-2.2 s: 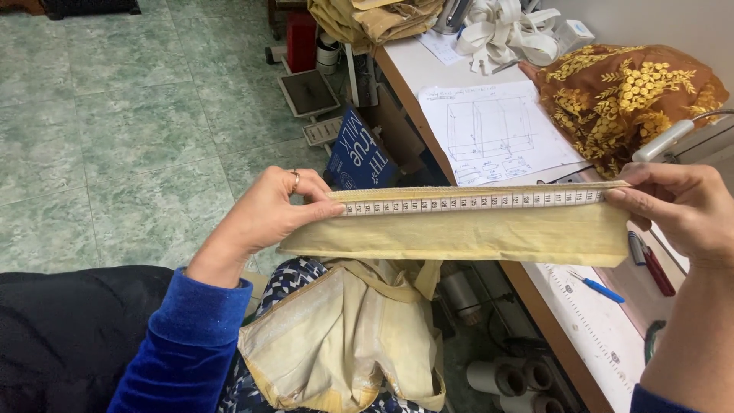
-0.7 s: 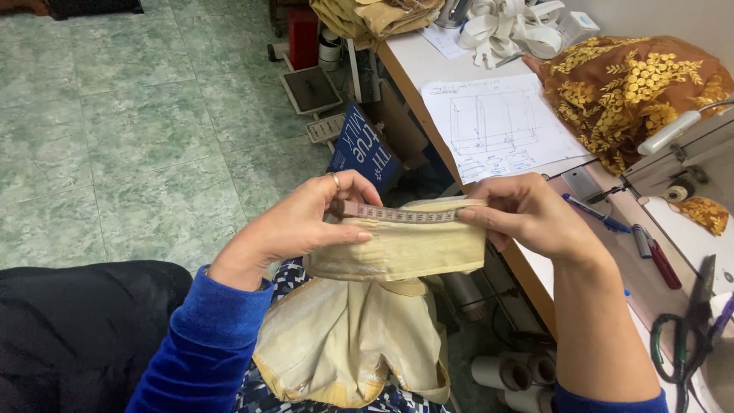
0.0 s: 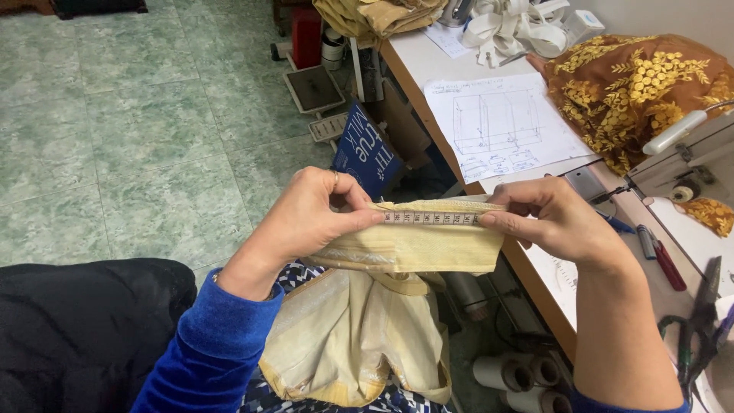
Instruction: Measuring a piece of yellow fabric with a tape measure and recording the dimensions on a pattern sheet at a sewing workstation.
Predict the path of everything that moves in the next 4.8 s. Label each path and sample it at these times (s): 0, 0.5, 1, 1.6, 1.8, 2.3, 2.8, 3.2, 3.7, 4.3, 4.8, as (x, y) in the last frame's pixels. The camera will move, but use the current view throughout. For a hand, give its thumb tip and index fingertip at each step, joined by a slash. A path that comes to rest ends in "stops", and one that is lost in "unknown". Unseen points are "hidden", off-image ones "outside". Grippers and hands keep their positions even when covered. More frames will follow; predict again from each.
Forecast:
yellow fabric piece: (413, 243) (414, 243) (420, 242) (434, 243) (426, 244) (396, 163) (265, 179) (395, 180) (229, 191) (368, 212) (365, 216)
tape measure: (430, 218) (432, 218) (434, 220) (440, 220) (437, 220) (421, 205) (411, 190) (413, 192) (402, 194) (406, 203) (462, 188)
left hand: (383, 216)/(367, 223) (383, 217)/(370, 206) (382, 216)/(387, 201) (391, 212)/(399, 199) (387, 213)/(389, 213) (376, 132)/(382, 126) (222, 83)/(219, 92) (377, 138)/(383, 137) (173, 103)/(175, 101) (356, 154)/(357, 153) (361, 170)/(360, 176)
right hand: (483, 221)/(495, 238) (492, 218)/(494, 229) (491, 222)/(496, 238) (495, 224)/(512, 244) (491, 228)/(490, 231) (427, 232)/(434, 239) (588, 228)/(589, 244) (443, 208)/(439, 211) (594, 244)/(592, 258) (465, 217)/(466, 224) (575, 178)/(576, 178)

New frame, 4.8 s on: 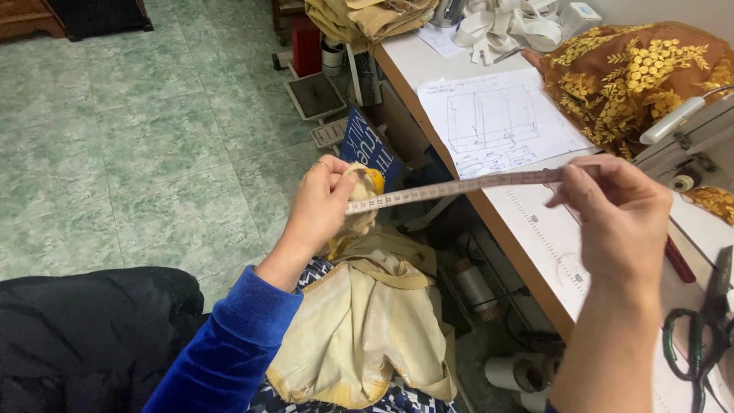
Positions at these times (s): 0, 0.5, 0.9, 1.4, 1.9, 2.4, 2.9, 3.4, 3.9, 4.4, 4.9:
yellow fabric piece: (360, 218) (388, 204) (389, 197) (391, 201) (392, 203) (397, 225) (411, 227) (424, 229) (452, 221) (480, 209) (471, 222)
tape measure: (453, 187) (365, 269) (383, 228) (390, 228) (390, 228) (396, 215) (393, 226) (403, 231) (418, 227) (453, 206) (449, 230)
left hand: (354, 173)/(353, 179) (391, 198)/(387, 192) (394, 203)/(396, 194) (392, 215)/(400, 201) (392, 213)/(401, 202) (397, 209)/(402, 197) (400, 209)/(407, 206) (416, 218)/(409, 198) (434, 220)/(437, 226) (374, 236)/(376, 238) (442, 216)/(439, 218)
right hand: (564, 171)/(566, 171) (364, 238)/(361, 226) (396, 209)/(396, 210) (400, 207)/(403, 213) (401, 207)/(405, 212) (417, 205)/(436, 197) (464, 211)/(462, 168) (419, 217)/(425, 227) (477, 187)/(475, 193) (591, 151)/(592, 148) (522, 191)/(525, 200)

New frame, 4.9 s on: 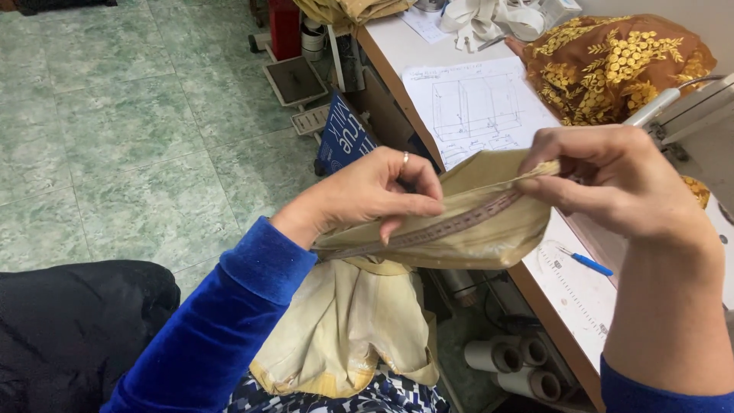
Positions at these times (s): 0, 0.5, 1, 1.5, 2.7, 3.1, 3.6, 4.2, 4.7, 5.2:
yellow fabric piece: (470, 218) (497, 211) (513, 205) (500, 210) (525, 208) (527, 209) (554, 198) (503, 210) (484, 212) (479, 216)
tape measure: (447, 226) (474, 222) (496, 212) (489, 212) (508, 238) (516, 234) (525, 222) (497, 194) (487, 191) (486, 193)
left hand: (441, 211)/(437, 213) (423, 209)/(420, 197) (426, 263)/(403, 256) (370, 258)/(377, 263) (399, 242)/(398, 247) (359, 242)/(350, 248) (382, 242)/(396, 235) (326, 202)/(329, 200) (319, 190)/(309, 193) (322, 187)/(302, 195)
right hand: (522, 187)/(524, 196) (555, 189)/(554, 194) (582, 172)/(587, 174) (625, 157)/(623, 153) (674, 184)/(668, 176) (681, 171)/(688, 196) (692, 164)/(689, 192) (687, 181)/(690, 185) (662, 188)/(665, 185) (656, 193)/(658, 195)

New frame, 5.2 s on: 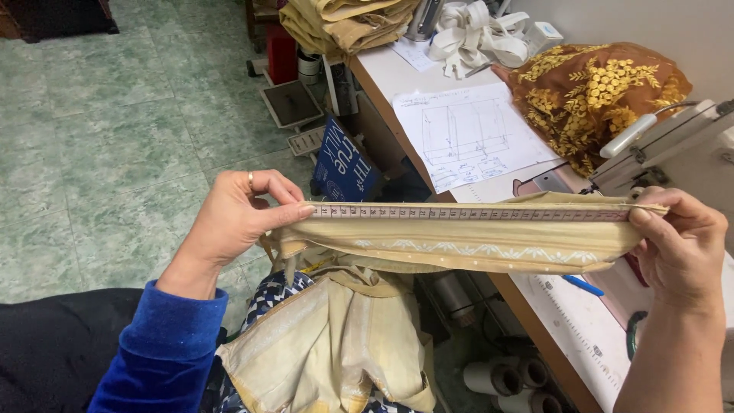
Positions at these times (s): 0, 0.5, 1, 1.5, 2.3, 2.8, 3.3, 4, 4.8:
yellow fabric piece: (464, 235) (457, 237) (417, 259) (408, 272) (452, 257) (460, 246) (462, 245) (457, 249) (449, 252)
tape measure: (470, 213) (463, 214) (428, 242) (399, 249) (436, 253) (459, 230) (466, 227) (455, 233) (449, 239)
left hand: (312, 209)/(292, 217) (309, 212)/(313, 200) (346, 233)/(348, 243) (397, 252)/(391, 251) (389, 249)/(384, 273) (349, 262)/(343, 259) (334, 250)/(341, 225) (328, 245)/(344, 237) (334, 224)/(334, 233)
right hand: (633, 211)/(634, 213) (627, 214)/(630, 210) (514, 247)/(497, 201) (399, 253)/(410, 270) (537, 231)/(538, 242) (587, 216)/(598, 226) (604, 215)/(610, 221) (585, 221)/(589, 232) (580, 243)/(576, 247)

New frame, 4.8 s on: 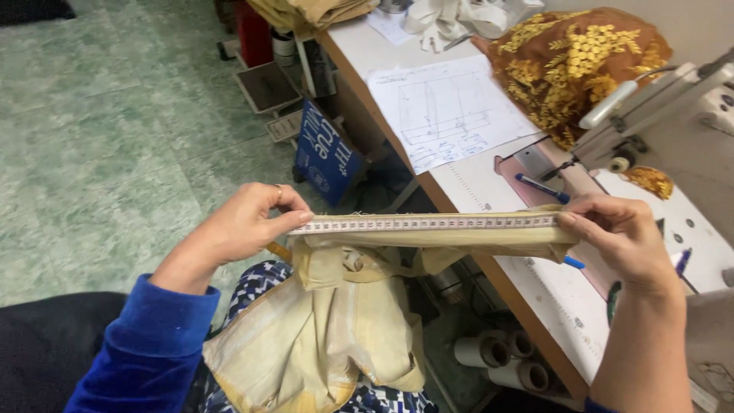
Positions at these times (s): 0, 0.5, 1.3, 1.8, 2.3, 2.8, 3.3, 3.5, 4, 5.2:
yellow fabric piece: (430, 237) (413, 211) (381, 226) (368, 228) (286, 262) (311, 272) (371, 225) (391, 230) (378, 195) (378, 195)
tape measure: (430, 224) (426, 193) (368, 209) (361, 211) (271, 239) (286, 260) (356, 217) (419, 196) (421, 177) (421, 177)
blue and silver ballpoint pen: (545, 189) (545, 189) (545, 189) (545, 189) (545, 189) (541, 169) (523, 137) (533, 138) stops
left hand: (309, 215)/(309, 224) (315, 156)/(323, 160) (238, 217)/(243, 196) (241, 213)/(238, 194) (221, 239)/(223, 240) (233, 270)/(240, 271) (363, 218)/(372, 226) (417, 191)/(438, 191) (465, 196)/(476, 158) (458, 201)/(467, 159)
right hand: (563, 220)/(558, 224) (560, 220)/(559, 230) (496, 208)/(495, 218) (487, 213)/(487, 223) (530, 199)/(523, 194) (554, 191)/(559, 190) (506, 131)/(508, 129) (512, 131)/(515, 134) stops

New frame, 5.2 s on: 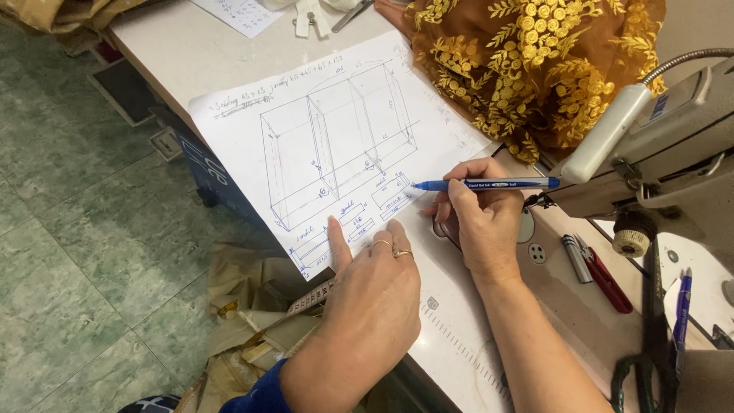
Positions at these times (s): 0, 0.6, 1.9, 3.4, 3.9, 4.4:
left hand: (390, 290)/(393, 219) (390, 292)/(391, 223) (403, 305)/(395, 231) (395, 291)/(388, 220) (387, 294)/(388, 222) (390, 289)/(390, 219)

